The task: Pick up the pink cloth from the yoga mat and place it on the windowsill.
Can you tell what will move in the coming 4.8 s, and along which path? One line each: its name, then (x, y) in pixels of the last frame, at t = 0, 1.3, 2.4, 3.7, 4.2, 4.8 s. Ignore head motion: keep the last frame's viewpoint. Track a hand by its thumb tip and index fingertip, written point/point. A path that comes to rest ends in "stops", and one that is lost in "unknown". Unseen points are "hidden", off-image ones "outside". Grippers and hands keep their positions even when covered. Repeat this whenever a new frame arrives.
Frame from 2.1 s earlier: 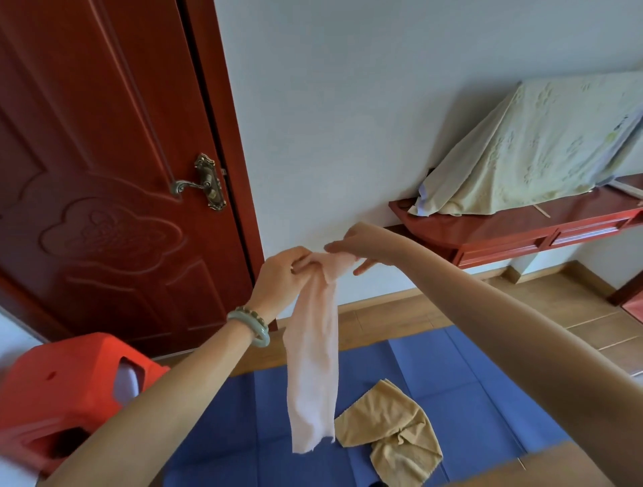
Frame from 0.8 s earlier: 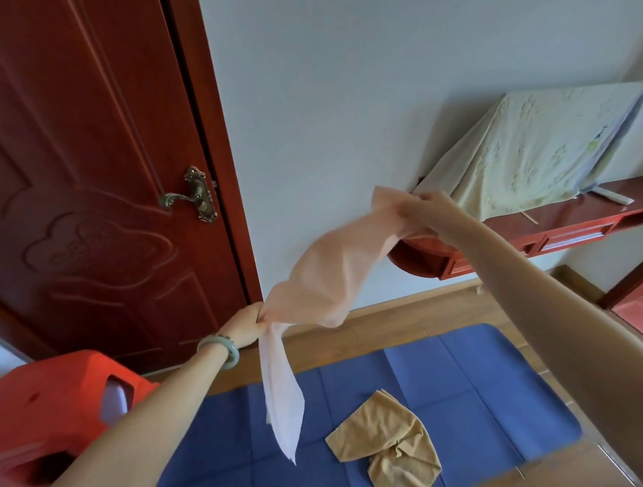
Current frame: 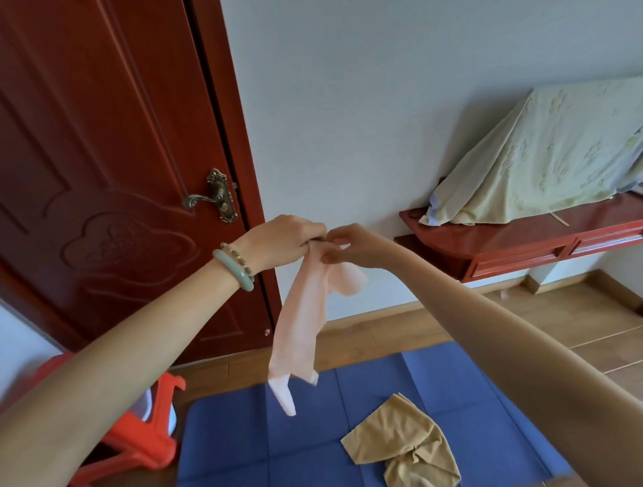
pink cloth: (304, 311) (439, 359) outside outside outside outside
left hand: (308, 237)/(323, 242) (455, 327)/(474, 329) outside outside outside outside
right hand: (324, 261)/(319, 253) (528, 378)/(512, 330) outside outside outside outside

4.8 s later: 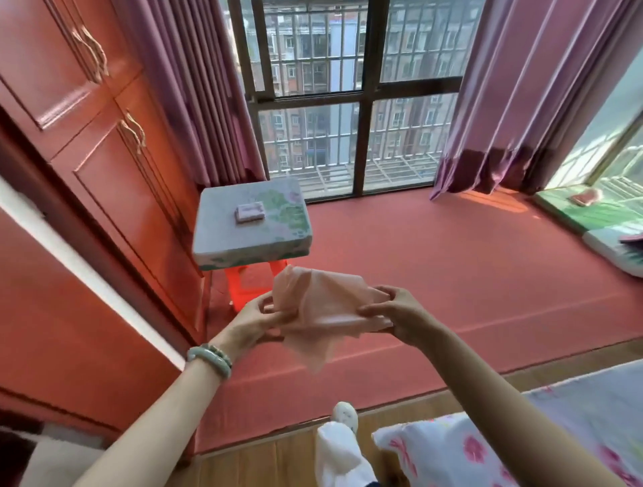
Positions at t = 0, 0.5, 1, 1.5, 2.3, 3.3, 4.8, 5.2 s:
pink cloth: (323, 309) (389, 180) (432, 123) (471, 95) (541, 78) (614, 73) (574, 178) (564, 195)
left hand: (299, 319)/(296, 298) (373, 184)/(370, 180) (420, 128)/(421, 129) (460, 100)/(466, 101) (529, 86)/(530, 89) (599, 80)/(603, 81) (565, 176)/(569, 175) (558, 192)/(560, 193)
right hand: (358, 316)/(358, 298) (411, 195)/(414, 186) (451, 145)/(457, 139) (486, 120)/(494, 114) (550, 98)/(558, 95) (621, 88)/(629, 88) (582, 182)/(585, 184) (572, 200)/(574, 200)

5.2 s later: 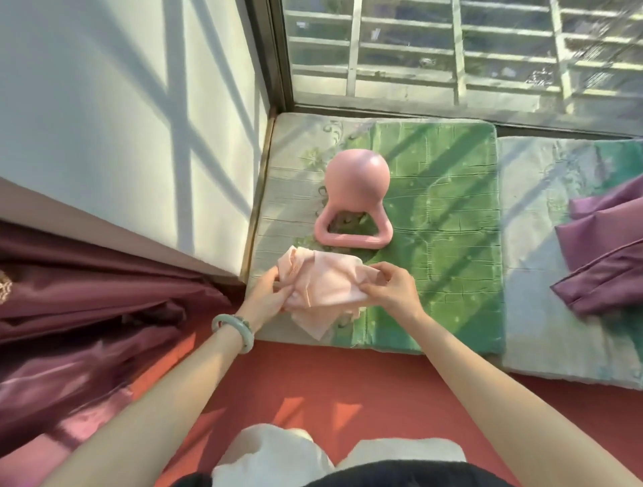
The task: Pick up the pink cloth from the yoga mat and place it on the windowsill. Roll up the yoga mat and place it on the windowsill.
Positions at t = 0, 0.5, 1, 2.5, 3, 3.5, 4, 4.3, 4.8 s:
left hand: (295, 286)/(296, 273) (300, 272)/(282, 237) (299, 290)/(293, 243) unknown
right hand: (361, 287)/(363, 276) (370, 283)/(373, 264) (358, 309)/(334, 297) unknown

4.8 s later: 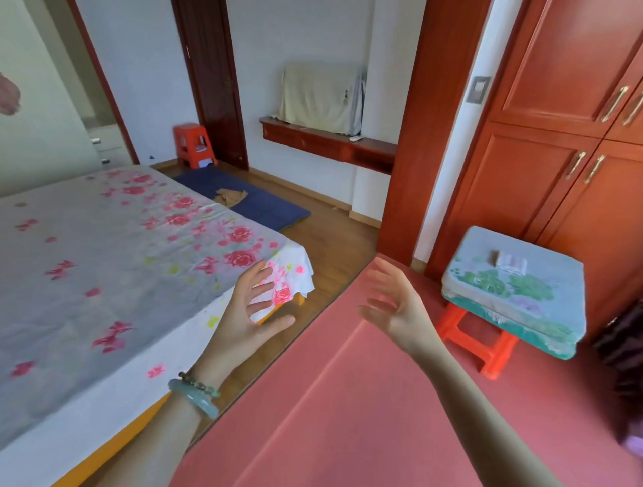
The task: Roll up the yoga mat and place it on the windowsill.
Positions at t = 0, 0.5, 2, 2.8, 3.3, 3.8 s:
left hand: (298, 320)/(270, 262) (331, 218)/(315, 189) (321, 122)/(308, 114) (302, 120)/(287, 117) (288, 149)/(277, 147) (287, 200)/(280, 199)
right hand: (355, 310)/(372, 260) (368, 215)/(378, 186) (339, 116)/(339, 105) (311, 119)/(307, 111) (302, 141)/(299, 136) (297, 187)/(295, 184)

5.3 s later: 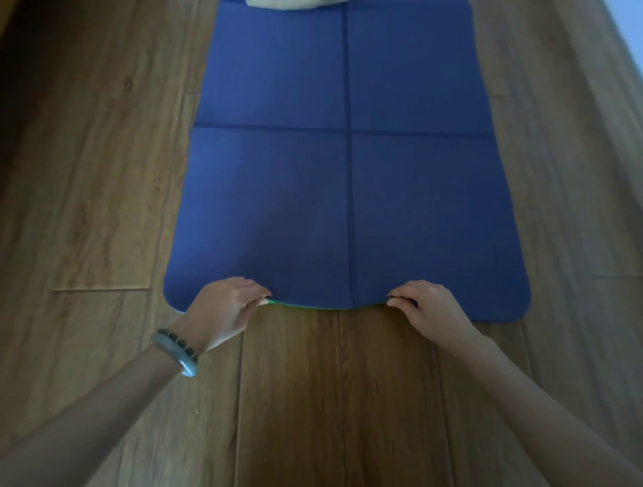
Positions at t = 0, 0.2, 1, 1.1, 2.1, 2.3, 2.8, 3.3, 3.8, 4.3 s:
blue and green yoga mat: (347, 156) (346, 168) (347, 172) (347, 170) (346, 184) (347, 183) (347, 187) (333, 189) (329, 195) (333, 188)
left hand: (265, 298)/(267, 302) (262, 294)/(267, 302) (285, 311)/(285, 295) (285, 308)/(284, 293) (266, 297)/(277, 292) (264, 288)/(264, 293) (273, 323)/(263, 289) (254, 325)/(258, 306) (245, 315)/(250, 301) (262, 306)/(250, 293)
right hand: (391, 299)/(386, 295) (387, 297)/(384, 298) (388, 292)/(394, 292) (396, 314)/(398, 292) (408, 306)/(415, 300) (408, 300)/(415, 296) (405, 324)/(416, 291) (399, 327)/(406, 318) (386, 314)/(393, 311) (381, 333)/(404, 302)

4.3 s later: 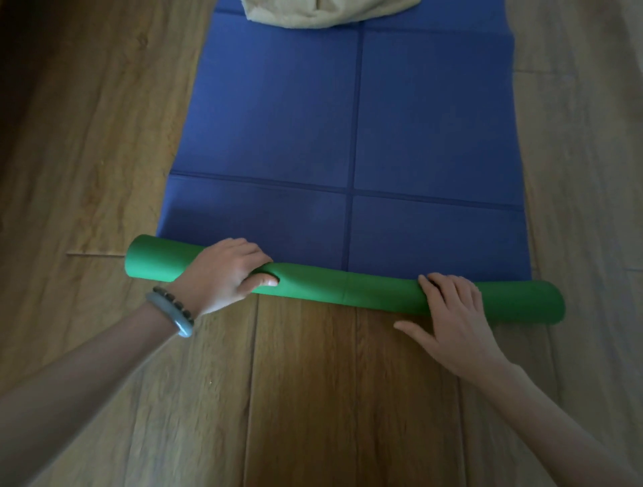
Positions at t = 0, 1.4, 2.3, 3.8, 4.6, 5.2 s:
blue and green yoga mat: (352, 166) (358, 170) (358, 163) (360, 135) (356, 157) (357, 144)
left hand: (281, 279)/(266, 267) (305, 304)/(289, 277) (315, 304)/(302, 262) (303, 278)/(291, 236) (304, 319)/(299, 262) (307, 294)/(309, 249)
right hand: (401, 315)/(425, 285) (405, 319)/(398, 293) (431, 326)/(414, 273) (412, 277)/(402, 233) (412, 308)/(400, 269) (411, 329)/(400, 253)

